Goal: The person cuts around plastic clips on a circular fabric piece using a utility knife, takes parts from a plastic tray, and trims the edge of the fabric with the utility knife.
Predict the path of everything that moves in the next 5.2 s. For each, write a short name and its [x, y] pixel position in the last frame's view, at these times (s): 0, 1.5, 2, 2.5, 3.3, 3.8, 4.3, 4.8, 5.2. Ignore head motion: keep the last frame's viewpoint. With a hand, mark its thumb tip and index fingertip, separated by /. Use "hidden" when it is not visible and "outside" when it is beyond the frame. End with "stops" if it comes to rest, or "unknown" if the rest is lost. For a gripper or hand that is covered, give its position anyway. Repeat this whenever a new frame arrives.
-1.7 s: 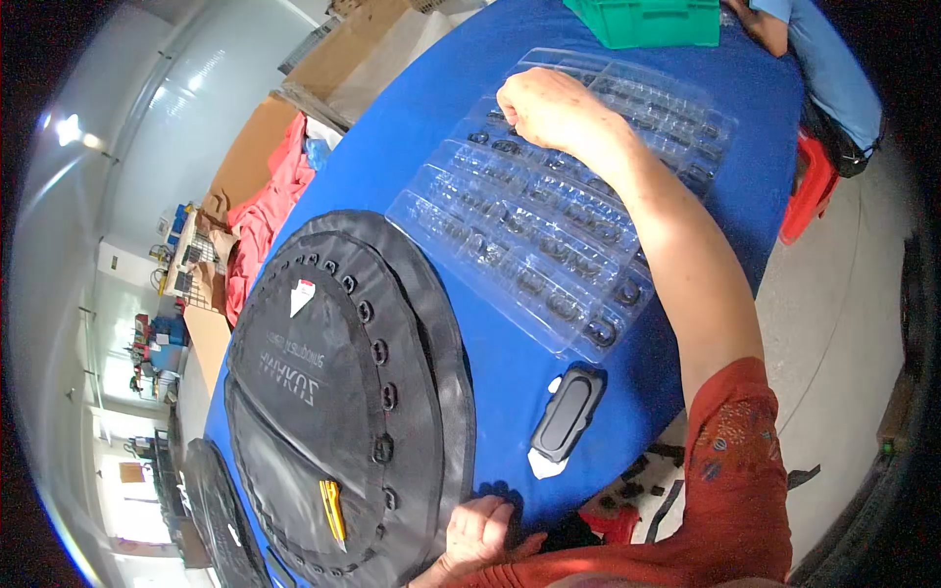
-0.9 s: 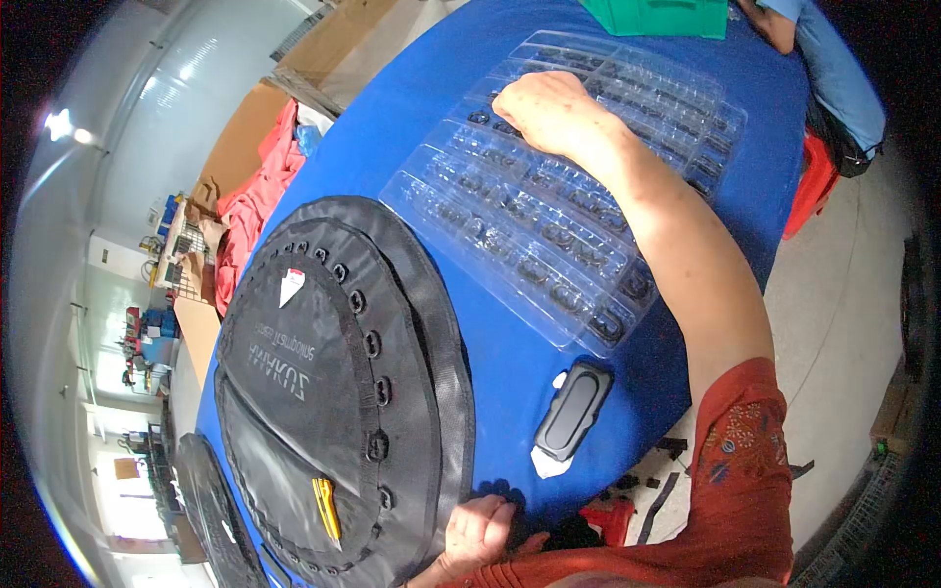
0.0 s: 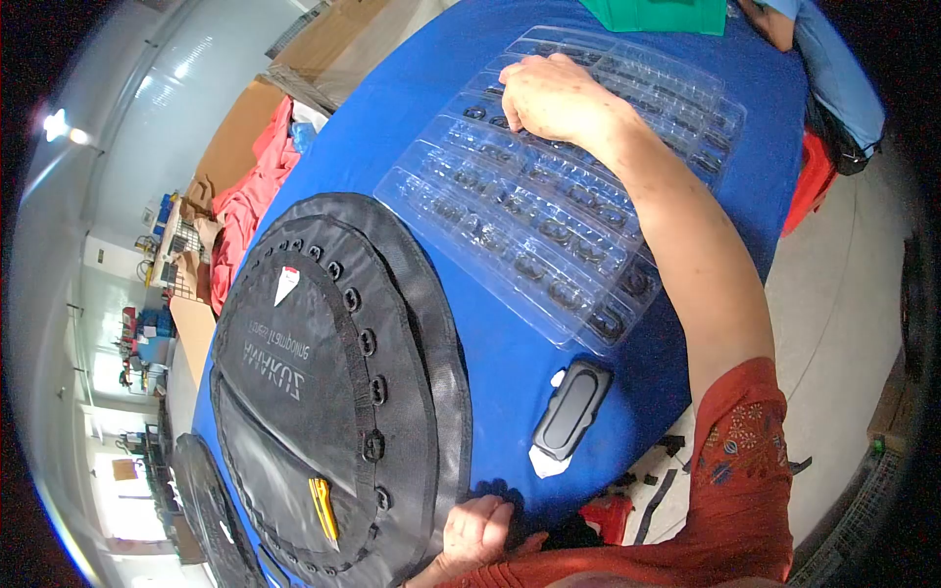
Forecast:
left hand: [540, 532]/[511, 504] [494, 499]/[488, 483] [531, 529]/[505, 508] [496, 572]/[479, 554] [505, 571]/[489, 549] [507, 573]/[488, 548] [498, 575]/[484, 556] [478, 586]/[466, 580] outside
right hand: [522, 106]/[516, 107] outside outside outside/[454, 576] [594, 309]/[606, 256] [510, 487]/[504, 457] unknown

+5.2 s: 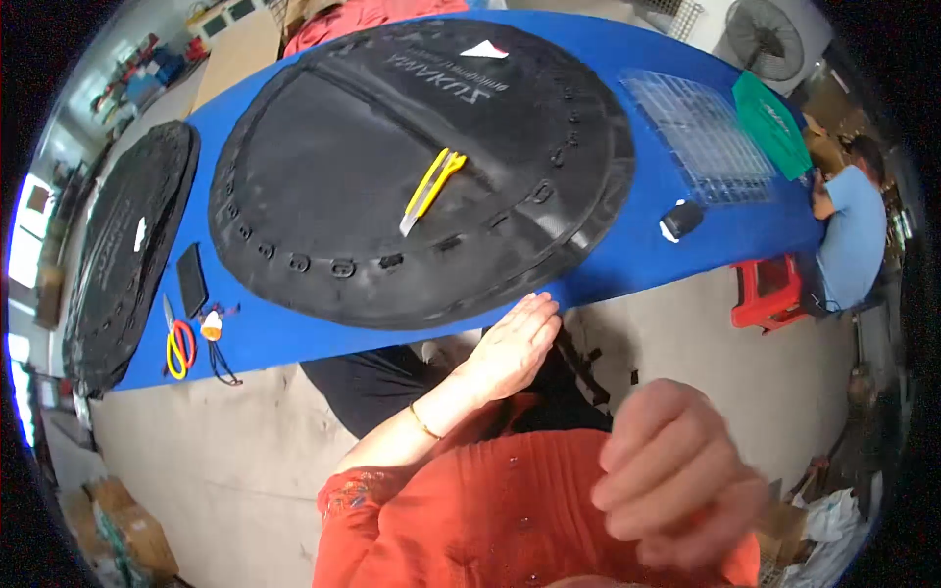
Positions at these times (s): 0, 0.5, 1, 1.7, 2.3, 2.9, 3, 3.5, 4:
yellow utility knife: [432, 187] [432, 187] [427, 155] [553, 154] [515, 180] [460, 219] [460, 223] [508, 202] [548, 191]
round black mat with logo and clips: [404, 147] [393, 143] [391, 150] [396, 114] stops
round black mat with pink thread marks: [606, 206] [606, 206] [606, 206] [606, 206] [606, 206] [606, 206] [432, 246] [441, 228] [446, 222]
left hand: [545, 345]/[557, 320] [392, 283]/[388, 260] [391, 260]/[385, 237] [373, 173]/[376, 169] [359, 166]/[364, 161] [356, 241]/[362, 220] [376, 261]/[385, 229] [434, 269]/[414, 277] [355, 267]/[346, 251]
right hand: [652, 565]/[652, 558] [474, 290]/[478, 292] [443, 161]/[438, 142] [553, 169]/[562, 153] [513, 196]/[523, 176] [455, 246]/[450, 229] [453, 249]/[451, 234] [492, 224]/[511, 203] [550, 203]/[560, 187]

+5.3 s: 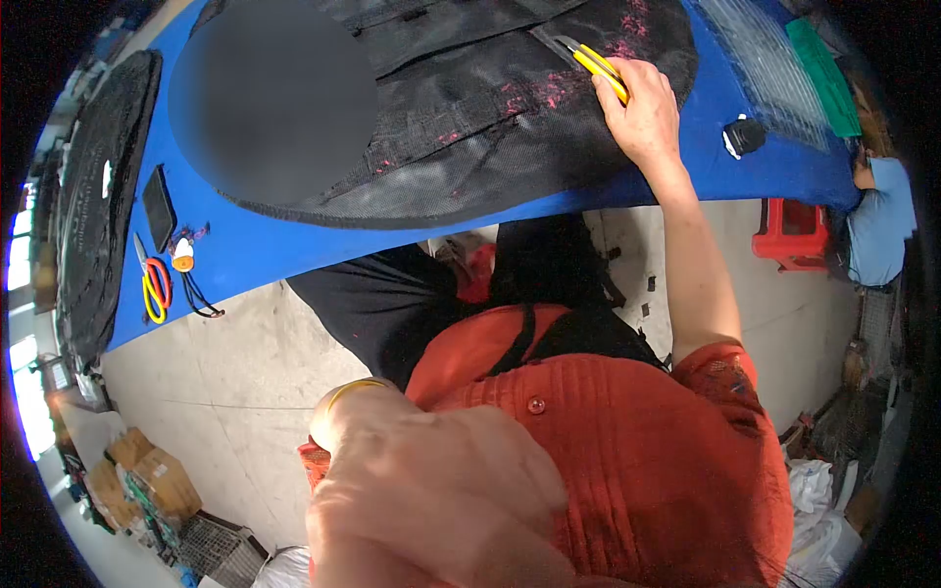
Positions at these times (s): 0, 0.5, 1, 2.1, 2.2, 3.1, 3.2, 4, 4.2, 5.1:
yellow utility knife: [595, 68] [597, 70] [598, 70] [446, 190] [441, 210] [650, 112] [632, 110] [623, 95] [612, 99] [605, 98]
right hand: [598, 79]/[608, 64] [599, 80]/[609, 65] [599, 81]/[611, 65] [466, 229]/[456, 159] [458, 267]/[444, 183] [631, 105]/[630, 83] [609, 103]/[612, 86] [569, 80]/[572, 71] [556, 84]/[560, 76] [551, 89]/[550, 77]

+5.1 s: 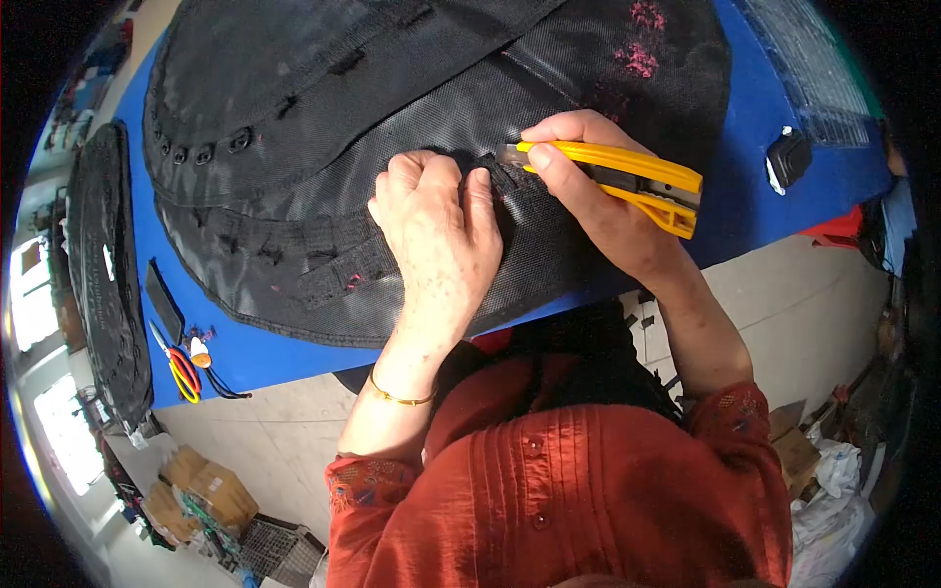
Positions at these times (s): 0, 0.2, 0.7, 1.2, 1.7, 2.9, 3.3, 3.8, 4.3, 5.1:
yellow utility knife: [615, 176] [622, 183] [620, 187] [622, 191] [622, 181] [617, 189] [623, 195] [633, 190] [631, 192] [636, 205]
right hand: [537, 167]/[534, 152] [543, 170]/[540, 155] [541, 171]/[545, 161] [547, 171]/[556, 168] [544, 165]/[543, 154] [541, 167]/[549, 164] [548, 172]/[558, 174] [558, 170]/[569, 176] [553, 176]/[555, 170] [561, 186]/[571, 193]

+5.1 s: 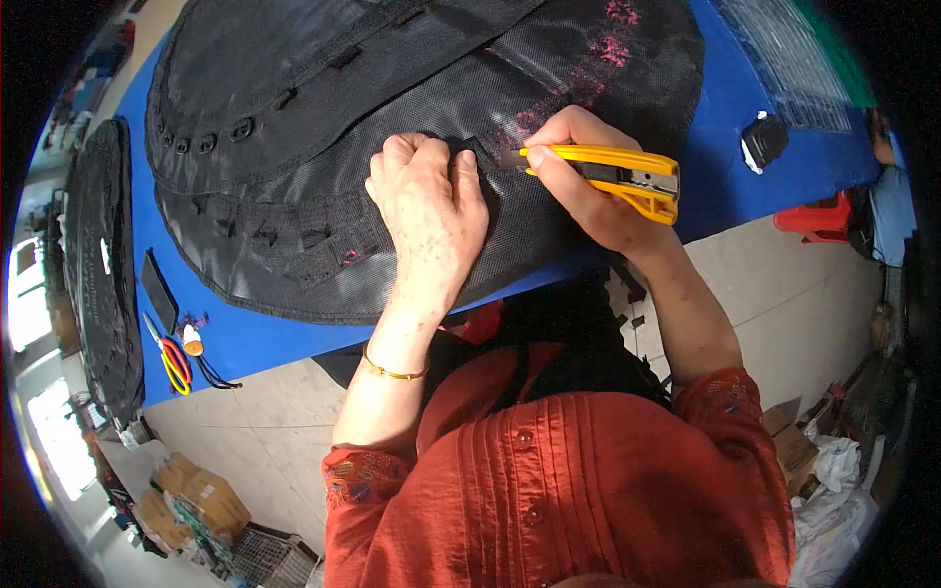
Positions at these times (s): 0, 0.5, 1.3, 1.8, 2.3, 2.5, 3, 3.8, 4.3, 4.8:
yellow utility knife: [609, 173] [595, 164] [599, 167] [606, 168] [591, 148] [583, 153] [601, 164] [580, 154] [578, 156] [587, 162]
right hand: [538, 158]/[547, 166] [521, 153]/[519, 145] [527, 157]/[538, 158] [535, 156]/[541, 155] [516, 137]/[513, 123] [509, 146]/[506, 129] [528, 154]/[529, 144] [504, 145]/[506, 130] [508, 145]/[513, 133] [517, 151]/[522, 145]

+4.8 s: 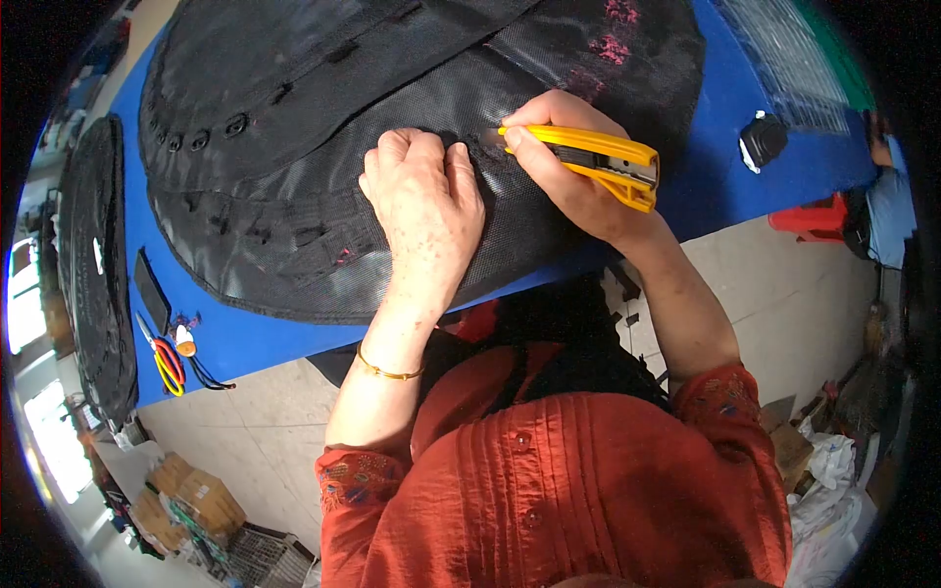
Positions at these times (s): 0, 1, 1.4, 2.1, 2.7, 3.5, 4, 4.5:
yellow utility knife: [588, 159] [608, 172] [608, 167] [602, 162] [596, 165] [602, 168] [607, 144] [592, 138]
right hand: [518, 148]/[523, 141] [530, 154]/[541, 158] [527, 162]/[525, 146] [525, 160]/[515, 148] [517, 162]/[504, 139] [526, 148]/[534, 150] [526, 139]/[541, 144] [518, 141]/[534, 141]

